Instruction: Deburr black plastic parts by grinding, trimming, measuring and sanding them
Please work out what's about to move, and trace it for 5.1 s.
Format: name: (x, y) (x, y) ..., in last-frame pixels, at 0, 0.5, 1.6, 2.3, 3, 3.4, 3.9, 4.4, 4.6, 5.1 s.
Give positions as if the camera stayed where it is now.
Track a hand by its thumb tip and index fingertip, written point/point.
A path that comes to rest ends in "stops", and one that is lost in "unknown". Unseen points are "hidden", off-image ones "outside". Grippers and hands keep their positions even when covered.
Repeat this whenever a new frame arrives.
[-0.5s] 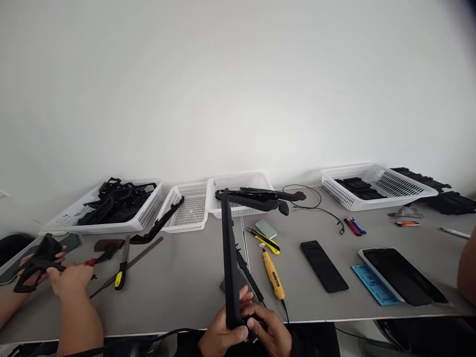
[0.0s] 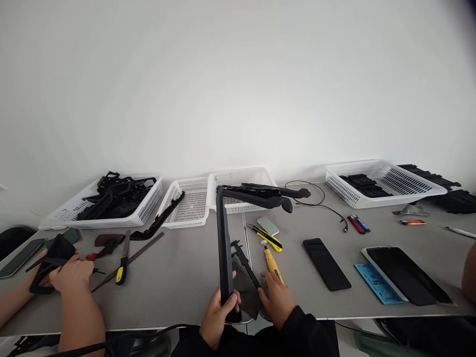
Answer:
long black plastic part: (225, 254) (223, 259) (233, 265) (238, 263) (242, 276) (242, 272) stops
black caliper: (246, 265) (246, 265) (272, 258) (279, 248) (262, 239) (254, 233) stops
left hand: (236, 290)/(235, 271) (230, 285)/(234, 273) (230, 277)/(240, 275) (242, 271)/(242, 264) (242, 259)/(242, 258) (242, 260)/(241, 256) (242, 260)/(243, 258) (242, 259)/(247, 262) (243, 259)/(245, 259) (244, 259)/(245, 258)
right hand: (262, 289)/(257, 282) (261, 289)/(262, 289) (290, 272)/(289, 290) (278, 256)/(268, 259) (262, 240)/(272, 251) (257, 233)/(265, 238) (259, 233)/(265, 239) stops

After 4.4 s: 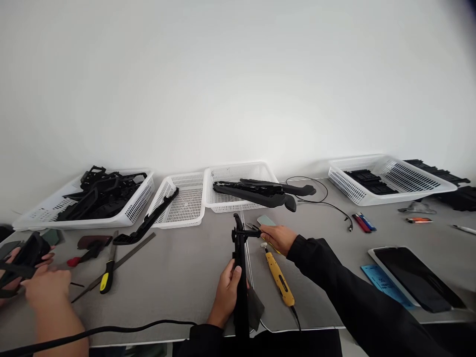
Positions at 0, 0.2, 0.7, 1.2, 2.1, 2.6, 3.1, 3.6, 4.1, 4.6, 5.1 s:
left hand: (241, 264)/(246, 265) (242, 263)/(244, 261) (243, 263)/(244, 260) (241, 262)/(236, 256) (241, 262)/(235, 256) (240, 262)/(243, 262) (241, 263)/(239, 258) (240, 262)/(243, 261) (241, 262)/(244, 264) (240, 263)/(242, 261) (240, 263)/(239, 257)
right hand: (260, 234)/(263, 239) (260, 233)/(264, 238) (262, 233)/(265, 237) (261, 232)/(264, 237) (260, 232)/(265, 237) (259, 238)/(266, 245) (260, 238)/(265, 243) (259, 239)/(261, 242) (259, 238)/(260, 239) (261, 238)/(257, 239) (262, 237)/(254, 234)

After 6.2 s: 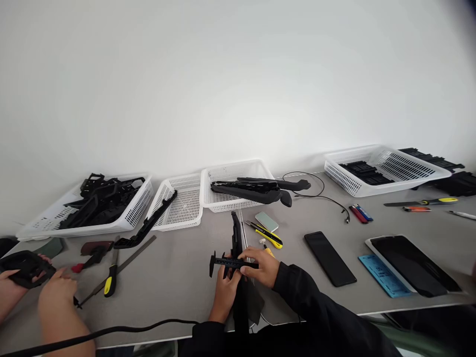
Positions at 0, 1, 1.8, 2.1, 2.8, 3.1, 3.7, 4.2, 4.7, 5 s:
long black plastic part: (240, 278) (242, 263) stops
black caliper: (237, 264) (258, 245) (257, 249) (257, 250) (256, 252) (255, 253) (256, 252) (256, 253) (255, 257) (255, 258)
left hand: (242, 265)/(238, 254) (241, 263)/(242, 265) (240, 262)/(241, 268) (240, 262)/(239, 271) (240, 262)/(243, 265) (238, 262)/(241, 265) (238, 262)/(241, 264) (238, 262)/(241, 266) (236, 263)/(240, 259) (237, 264)/(240, 260)
right hand: (240, 269)/(236, 264) (264, 246)/(258, 243) (262, 249)/(260, 248) (262, 250)/(263, 251) (261, 252)/(265, 257) (262, 252)/(264, 258) (262, 253)/(264, 259) (262, 252)/(265, 259) (261, 257)/(264, 262) (262, 259)/(263, 266)

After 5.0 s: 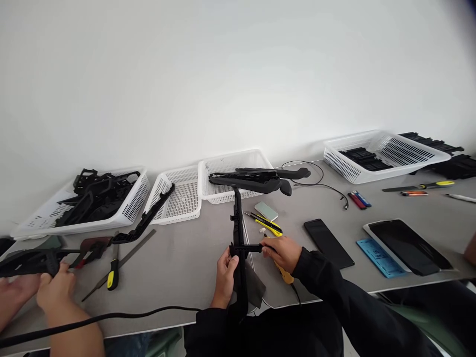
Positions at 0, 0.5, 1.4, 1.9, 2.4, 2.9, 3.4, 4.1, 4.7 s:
long black plastic part: (239, 253) (240, 252) (239, 252) (240, 252) (241, 252) (242, 251) (238, 249) (239, 222) (238, 218)
black caliper: (255, 248) (256, 246) (259, 239) (259, 263) (259, 264) (259, 264) (257, 269) (255, 232) (255, 232)
left hand: (238, 254)/(241, 250) (245, 254)/(241, 249) (235, 253)/(235, 243) (234, 251)/(234, 240) (235, 251)/(237, 241) (234, 250)/(236, 240) (232, 248)/(234, 240) (232, 250)/(235, 239) (240, 250)/(232, 236)
right hand: (263, 248)/(263, 254) (263, 247)/(263, 250) (264, 244)/(267, 253) (267, 262)/(267, 267) (268, 263)/(268, 267) (266, 264)/(269, 268) (265, 269)/(264, 271) (263, 233)/(260, 233) (261, 232)/(260, 234)

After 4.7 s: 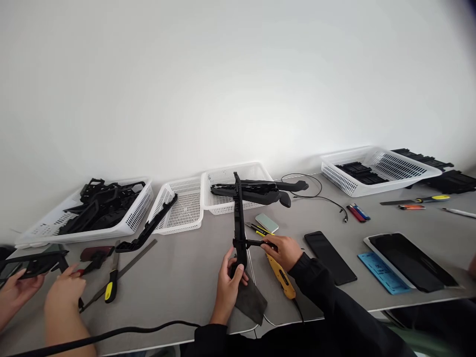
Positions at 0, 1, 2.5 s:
left hand: (241, 262)/(233, 247) (241, 263)/(229, 247) (239, 262)/(224, 249)
right hand: (262, 243)/(261, 245) (258, 236)/(253, 236) (258, 242)/(251, 241)

